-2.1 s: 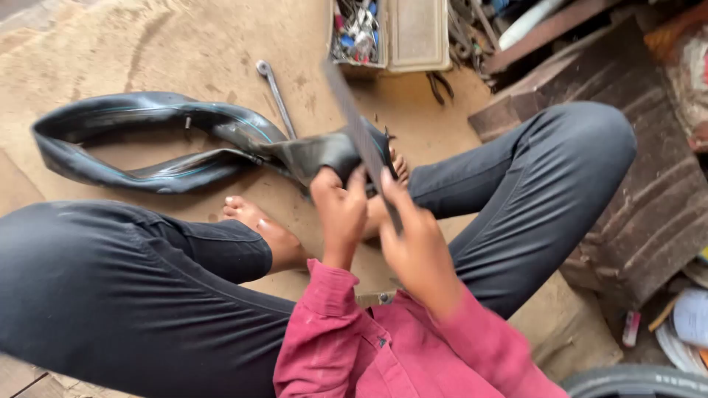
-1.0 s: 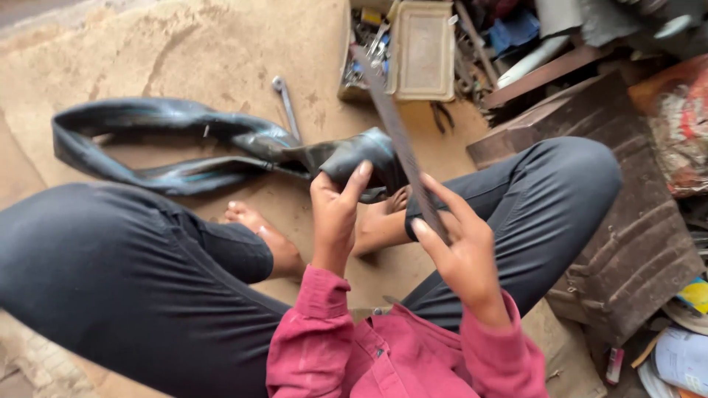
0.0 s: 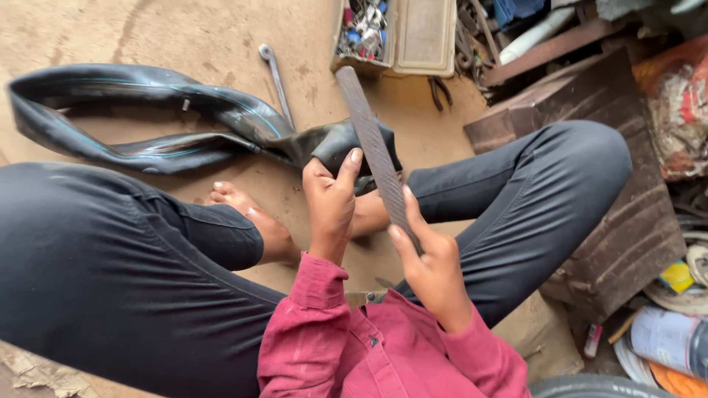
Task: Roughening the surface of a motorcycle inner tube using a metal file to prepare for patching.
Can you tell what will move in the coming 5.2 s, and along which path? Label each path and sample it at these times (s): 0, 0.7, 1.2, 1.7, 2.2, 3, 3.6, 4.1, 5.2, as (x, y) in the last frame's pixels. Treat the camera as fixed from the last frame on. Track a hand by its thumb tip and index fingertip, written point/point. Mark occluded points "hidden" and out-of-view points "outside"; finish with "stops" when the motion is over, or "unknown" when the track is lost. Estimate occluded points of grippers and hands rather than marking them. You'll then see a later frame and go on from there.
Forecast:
black rubber inner tube: (238, 113) (237, 111) (234, 110) (234, 125) (245, 114) (238, 114) (252, 120) (248, 114) (231, 114)
long metal file: (378, 160) (374, 157) (391, 167) (371, 134) (384, 187) (385, 193) (368, 116) (380, 187) (377, 161)
left hand: (358, 150)/(360, 140) (355, 150)/(359, 142) (353, 149)/(352, 141) (363, 162)/(361, 158) (356, 157)/(356, 148) (357, 154)/(355, 141) (368, 163)/(368, 158) (352, 155)/(353, 145) (364, 153)/(368, 158)
right hand: (396, 228)/(407, 187) (390, 235)/(404, 195) (408, 240)/(420, 197) (375, 143)/(365, 125) (394, 255)/(408, 211) (403, 261)/(416, 219) (400, 156)/(385, 125) (396, 256)/(403, 214) (381, 223)/(395, 187)

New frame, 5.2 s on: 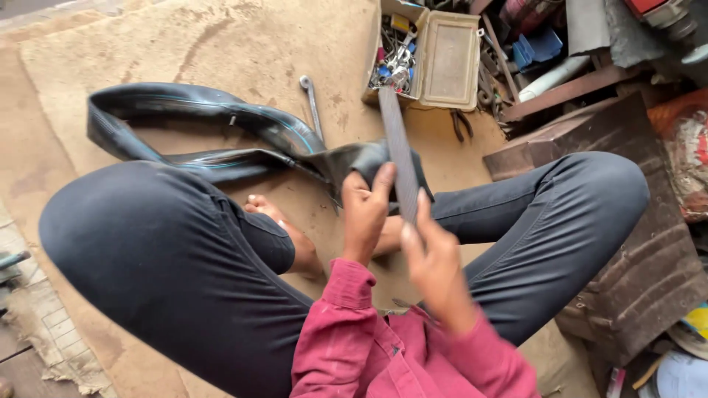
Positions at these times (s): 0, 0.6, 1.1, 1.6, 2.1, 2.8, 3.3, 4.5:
black rubber inner tube: (274, 130) (287, 137) (278, 132) (278, 123) (270, 125) (279, 124) (280, 122) (289, 138)
long metal file: (404, 171) (422, 232) (387, 141) (420, 212) (420, 157) (425, 213) (371, 131) (401, 191)
left hand: (390, 166)/(393, 171) (376, 163)/(385, 160) (370, 160)/(380, 161) (378, 158)/(390, 158) (380, 153)/(391, 158) (342, 152)/(372, 152) (263, 158)/(278, 153) (372, 152)/(379, 145)
right hand: (407, 227)/(420, 195) (438, 294)/(449, 250) (402, 172)/(392, 141) (428, 273)/(442, 236) (430, 189)/(421, 162) (447, 271)/(440, 276) (376, 169)/(375, 174) (422, 243)/(416, 271)

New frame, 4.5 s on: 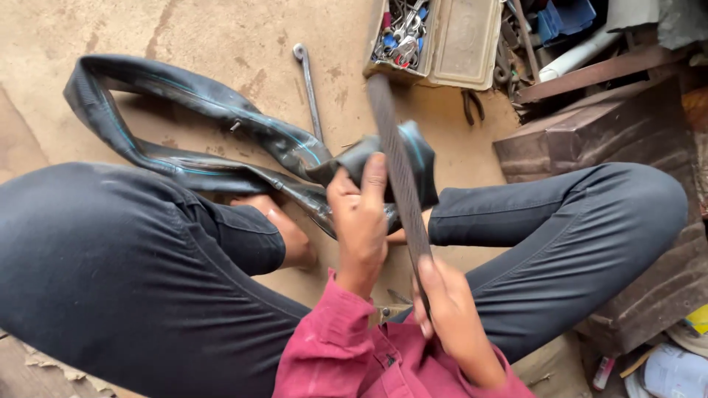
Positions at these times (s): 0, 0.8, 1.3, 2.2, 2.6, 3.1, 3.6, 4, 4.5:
black rubber inner tube: (277, 137) (258, 150) (256, 160) (259, 156) (256, 160) (263, 167) (262, 165) (261, 165) (252, 160)
long metal file: (406, 199) (406, 219) (408, 206) (395, 212) (422, 174) (407, 125) (376, 166) (414, 182) (369, 175)
left hand: (377, 158)/(386, 148) (364, 162)/(365, 148) (372, 169)/(363, 152) (370, 171)/(367, 152) (376, 168)/(373, 144) (389, 183)/(388, 159) (337, 160)/(354, 160) (319, 154)/(350, 150) (338, 154)/(345, 150)
right hand: (427, 261)/(417, 291) (428, 275)/(430, 301) (410, 274)/(431, 233) (410, 294)/(409, 237) (428, 261)/(439, 209) (425, 212)/(427, 144) (400, 251)/(402, 191) (425, 279)/(437, 220) (373, 232)/(390, 183)

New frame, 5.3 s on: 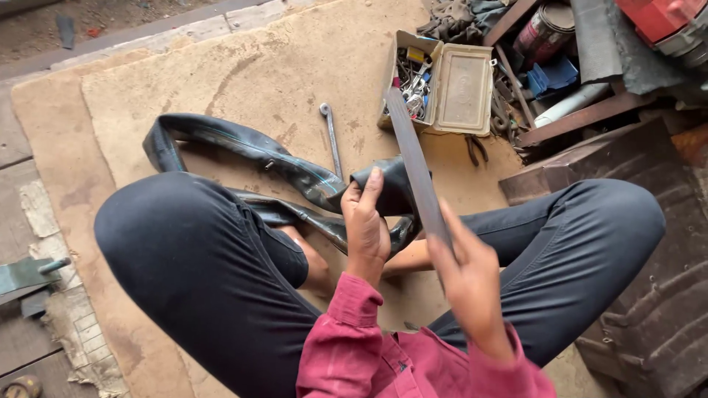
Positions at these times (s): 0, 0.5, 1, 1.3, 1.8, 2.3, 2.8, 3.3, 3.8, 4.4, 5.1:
black rubber inner tube: (299, 176) (301, 166) (300, 169) (304, 166) (305, 166) (296, 166) (305, 168) (312, 171) (308, 171) (324, 170) (322, 171)
long metal file: (420, 182) (401, 159) (452, 234) (435, 239) (449, 264) (431, 244) (422, 192) (424, 177) (429, 190) (437, 173) (444, 180)
left hand: (375, 172)/(382, 167) (359, 167)/(370, 166) (394, 176)/(387, 157) (395, 176)/(387, 159) (395, 171)/(390, 155) (396, 174)/(389, 159) (405, 181)/(400, 167) (410, 188)/(406, 172) (414, 195)/(409, 178) (427, 203)/(424, 187) (423, 208)/(419, 191)
right hand: (430, 240)/(440, 200) (412, 198)/(417, 162) (458, 316)/(463, 281) (444, 322)/(450, 283) (459, 350)/(474, 307) (440, 317)/(457, 278) (441, 238)/(428, 204) (435, 224)/(431, 189) (434, 252)/(445, 216) (443, 239)/(450, 199) (463, 232)/(453, 200)

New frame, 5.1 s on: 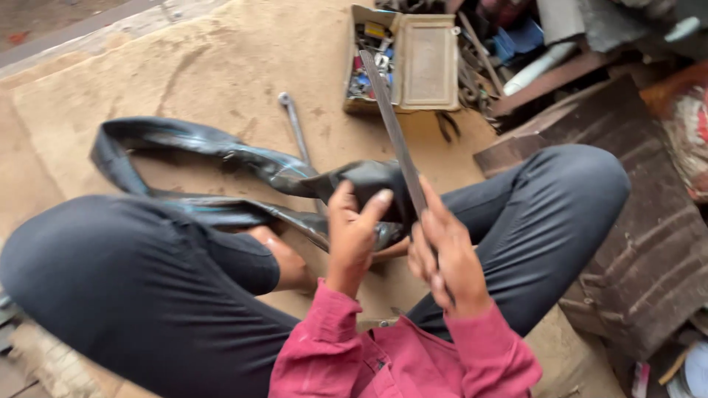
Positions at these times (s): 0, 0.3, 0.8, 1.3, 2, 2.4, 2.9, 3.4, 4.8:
black rubber inner tube: (272, 169) (284, 162) (287, 167) (290, 178) (295, 153) (278, 133) (271, 135) (274, 137) (265, 172)
long metal file: (405, 160) (403, 214) (415, 227) (417, 190) (445, 144) (491, 141) (489, 138) (492, 132) (375, 143)
left hand: (387, 193)/(381, 175) (376, 189)/(369, 168) (373, 189)/(362, 166) (385, 198)/(375, 177) (383, 201)/(375, 174) (362, 196)/(360, 172) (366, 195)/(357, 164) (350, 185)/(360, 172) (372, 184)/(374, 175)
right hand: (430, 214)/(418, 180) (421, 285)/(430, 247) (440, 305)/(447, 266) (442, 261)/(432, 217) (471, 217)/(468, 174) (498, 205)/(500, 166) (497, 208)/(500, 168) (501, 208)/(506, 165) (389, 197)/(395, 161)

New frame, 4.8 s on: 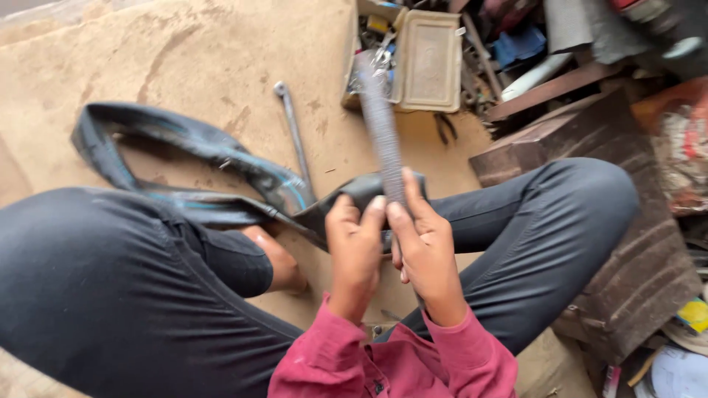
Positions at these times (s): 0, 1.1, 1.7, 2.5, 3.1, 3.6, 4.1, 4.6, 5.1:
long metal file: (387, 155) (424, 261) (436, 236) (429, 250) (451, 194) (413, 169) (411, 234) (421, 209) (405, 246)
left hand: (381, 199)/(383, 188) (379, 189)/(373, 169) (379, 196)/(373, 177) (384, 197)/(378, 178) (383, 201)/(379, 180) (405, 218)/(404, 203) (388, 201)/(385, 183) (386, 200)/(382, 181) (367, 193)/(363, 172)
right hand: (399, 214)/(406, 176) (437, 338)/(447, 305) (439, 330)/(458, 283) (436, 293)/(445, 247) (448, 289)/(460, 242) (427, 208)/(423, 180) (414, 308)/(430, 267) (425, 295)/(438, 242) (430, 318)/(450, 280)

